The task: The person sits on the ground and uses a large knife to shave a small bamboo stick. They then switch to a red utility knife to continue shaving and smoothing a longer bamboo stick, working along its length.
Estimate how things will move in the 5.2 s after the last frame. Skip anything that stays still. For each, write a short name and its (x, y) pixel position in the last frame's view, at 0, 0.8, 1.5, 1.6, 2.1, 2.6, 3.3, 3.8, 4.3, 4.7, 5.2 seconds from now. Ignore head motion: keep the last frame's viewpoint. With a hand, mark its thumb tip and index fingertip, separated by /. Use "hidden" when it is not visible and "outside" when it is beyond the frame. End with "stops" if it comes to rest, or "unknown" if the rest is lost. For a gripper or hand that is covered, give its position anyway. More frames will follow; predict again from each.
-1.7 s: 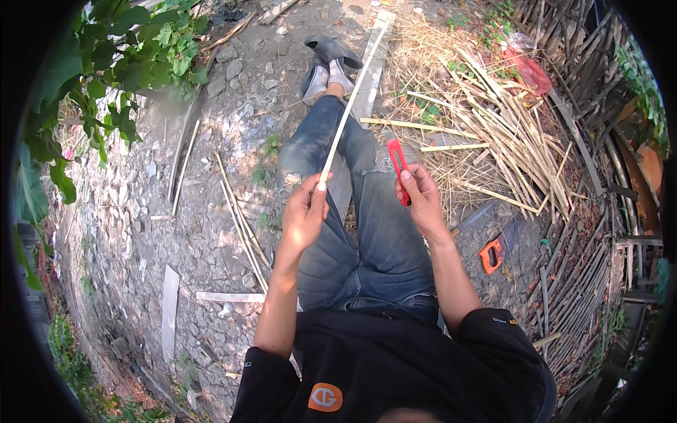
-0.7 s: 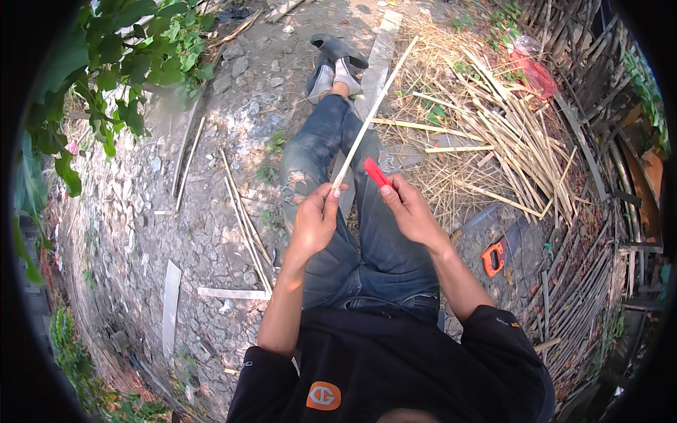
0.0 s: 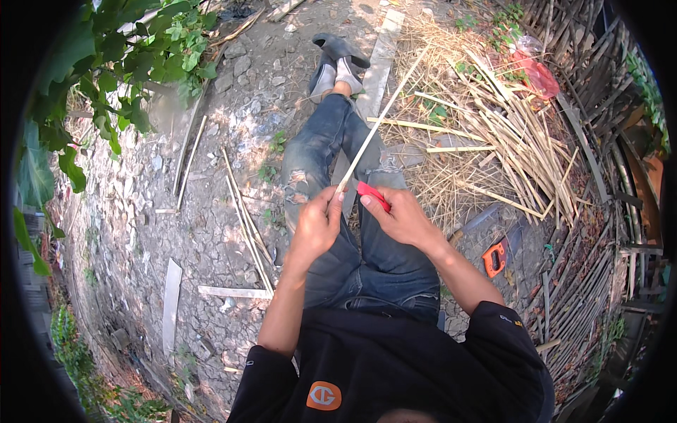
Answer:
long thin bamboo stick: (372, 131) (359, 156) (343, 161) (349, 151) (363, 150) (346, 160) (334, 189) (345, 156) (351, 161) (360, 161) (360, 193)
red utility knife: (373, 196) (390, 145) (450, 110) (415, 134) (370, 180) (442, 144) (509, 166) (457, 197) (438, 189) (366, 207) (395, 157)
left hand: (341, 195)/(342, 189) (323, 224)/(321, 214) (309, 233)/(312, 227) (319, 222)/(321, 215) (336, 214)/(334, 198) (315, 236)/(311, 221) (296, 268)/(300, 260) (315, 224)/(323, 216) (323, 225)/(326, 213) (334, 217)/(335, 208) (327, 251)/(323, 241)
right hand: (364, 200)/(376, 203) (379, 150)/(400, 150) (443, 109)/(457, 129) (407, 137)/(425, 151) (367, 175)/(389, 186) (436, 144)/(446, 168) (496, 164)/(505, 174) (444, 214)/(460, 220) (433, 190)/(444, 195) (359, 211)/(378, 218) (388, 165)/(400, 182)

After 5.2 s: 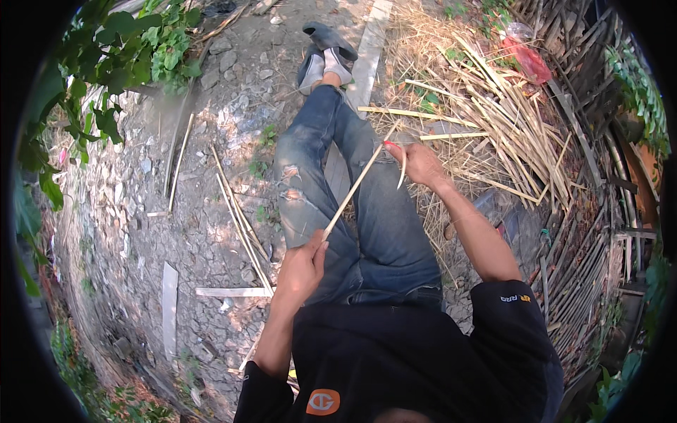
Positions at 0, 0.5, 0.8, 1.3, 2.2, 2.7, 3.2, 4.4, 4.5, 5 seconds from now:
long thin bamboo stick: (357, 184) (365, 160) (357, 158) (365, 193) (356, 153) (365, 150) (347, 163) (292, 183) (290, 189) (288, 193)
red utility knife: (390, 146) (364, 182) (362, 196) (428, 117) (426, 181) (361, 203) (474, 110) (283, 161) (279, 165) (278, 170)
left hand: (326, 245)/(321, 235) (331, 232)/(327, 219) (325, 230)/(322, 217) (317, 265)/(314, 251) (323, 226)/(321, 210) (336, 219)/(334, 203) (303, 252)/(308, 239) (434, 218)/(424, 212) (431, 214)/(424, 210) (421, 209)/(419, 200)
right hand: (384, 154)/(396, 172) (360, 185)/(381, 183) (356, 200)/(379, 199) (436, 121)/(446, 135) (418, 185)/(419, 192) (356, 208)/(378, 211) (466, 110)/(462, 132) (291, 172)/(304, 162) (288, 176)/(301, 165) (289, 180)/(298, 169)

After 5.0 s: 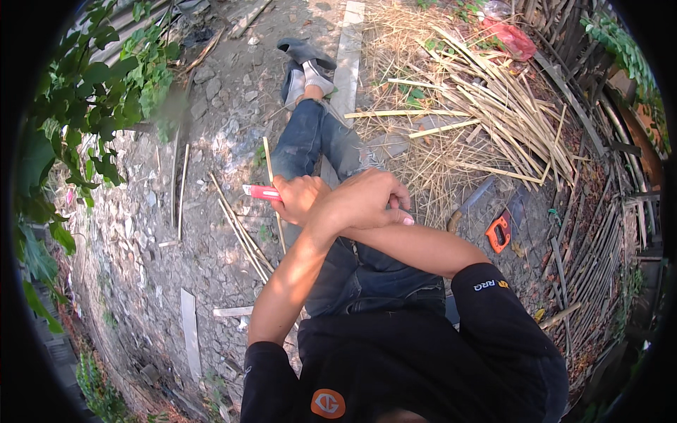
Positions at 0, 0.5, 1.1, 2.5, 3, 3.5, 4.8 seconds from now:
long thin bamboo stick: (278, 214) (274, 211) (316, 179) (336, 207) (339, 187) (323, 168) (335, 179)
red utility knife: (266, 194) (264, 198) (344, 143) (409, 112) (387, 121) (335, 210) (371, 124)
left hand: (406, 213)/(404, 204) (423, 180)/(413, 177) (298, 186)/(285, 165) (306, 266)/(304, 258) (318, 246)/(318, 237) (311, 232)/(313, 222) (316, 241)/(316, 228)
right hand: (278, 201)/(284, 189) (274, 211)/(279, 197) (324, 154)/(332, 162) (408, 112)/(418, 134) (367, 127)/(372, 143) (328, 216)/(348, 215) (348, 134)/(359, 146)

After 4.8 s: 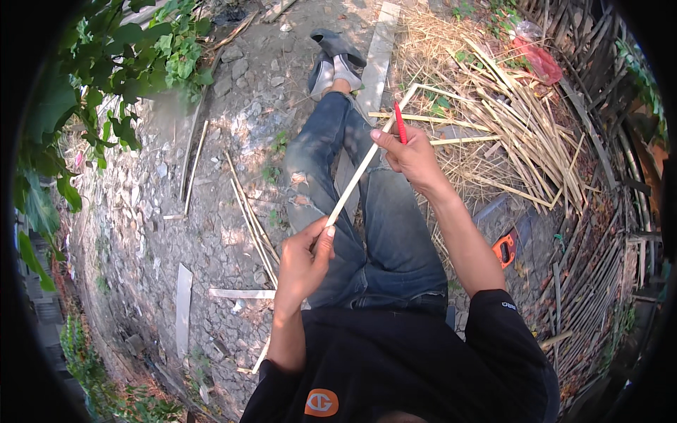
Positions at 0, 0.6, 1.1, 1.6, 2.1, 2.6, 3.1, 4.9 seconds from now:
long thin bamboo stick: (359, 173) (364, 166) (348, 151) (359, 156) (346, 175) (347, 192) (346, 161) (355, 194)
red utility knife: (401, 125) (375, 159) (351, 203) (363, 200) (393, 172) (464, 115) (382, 167) (420, 133)
left hand: (332, 231)/(332, 219) (334, 227)/(331, 214) (323, 220)/(318, 212) (327, 227)/(322, 219) (309, 247)/(307, 241) (300, 272)/(303, 264) (312, 237)/(318, 230) (317, 248)/(316, 252)
right hand: (378, 130)/(386, 144) (351, 172)/(360, 176) (344, 207)/(367, 210) (361, 194)/(379, 202) (386, 172)/(399, 186) (459, 113)/(454, 139) (374, 169)/(385, 184) (414, 130)/(424, 152)

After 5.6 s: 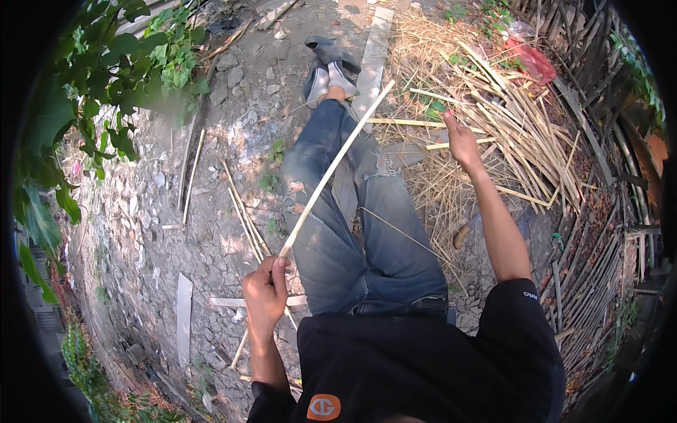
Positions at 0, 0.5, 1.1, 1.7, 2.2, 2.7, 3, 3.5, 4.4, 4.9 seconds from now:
long thin bamboo stick: (324, 181) (347, 160) (343, 180) (310, 163) (318, 163) (340, 183) (340, 189) (334, 182) (319, 200) (338, 190)
red utility knife: (449, 114) (346, 214) (357, 193) (376, 210) (408, 156) (359, 175) (403, 126) (337, 228) (415, 116) (359, 158)
left hand: (282, 260)/(286, 265) (310, 234)/(314, 222) (303, 251)/(304, 239) (299, 244)/(297, 227) (303, 240)/(307, 232) (315, 252)/(315, 249) (303, 271)/(304, 267) (301, 259)/(302, 255) (288, 278)/(289, 273) (304, 267)/(311, 263)
right hand: (447, 112)/(448, 138) (343, 212)/(370, 218) (357, 191)/(380, 199) (379, 223)/(392, 213) (396, 166)/(411, 170) (348, 187)/(370, 196) (399, 130)/(410, 153) (334, 231)/(359, 230) (414, 120)/(415, 147) (335, 171)/(341, 177)

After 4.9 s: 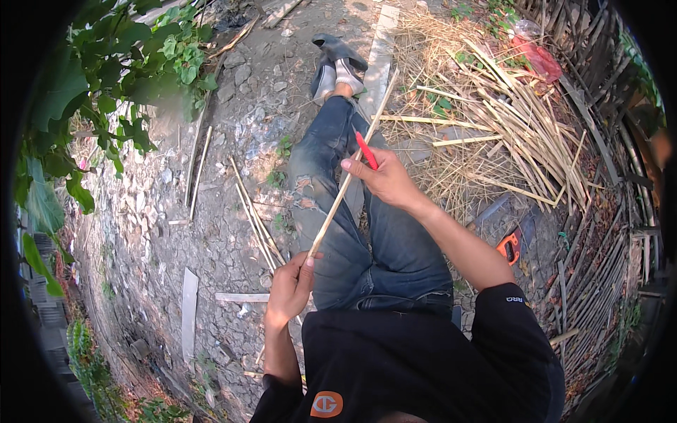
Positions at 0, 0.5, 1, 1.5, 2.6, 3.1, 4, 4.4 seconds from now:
long thin bamboo stick: (346, 183) (346, 170) (346, 173) (325, 187) (341, 177) (337, 180) (340, 193) (352, 214)
red utility knife: (367, 152) (337, 225) (343, 221) (454, 91) (341, 222) (385, 162) (354, 202) (465, 98)
left hand: (312, 260)/(318, 256) (314, 247)/(311, 234) (310, 258)/(310, 245) (297, 271)/(301, 262) (314, 255)/(314, 257) (305, 257)/(311, 265) (312, 253)/(324, 278) (306, 282)/(315, 307)
right hand: (344, 164)/(349, 171) (329, 236)/(351, 232) (342, 222)/(363, 218) (447, 91)/(448, 116) (339, 215)/(363, 219) (379, 163)/(397, 179) (349, 206)/(374, 210) (459, 95)/(460, 126)

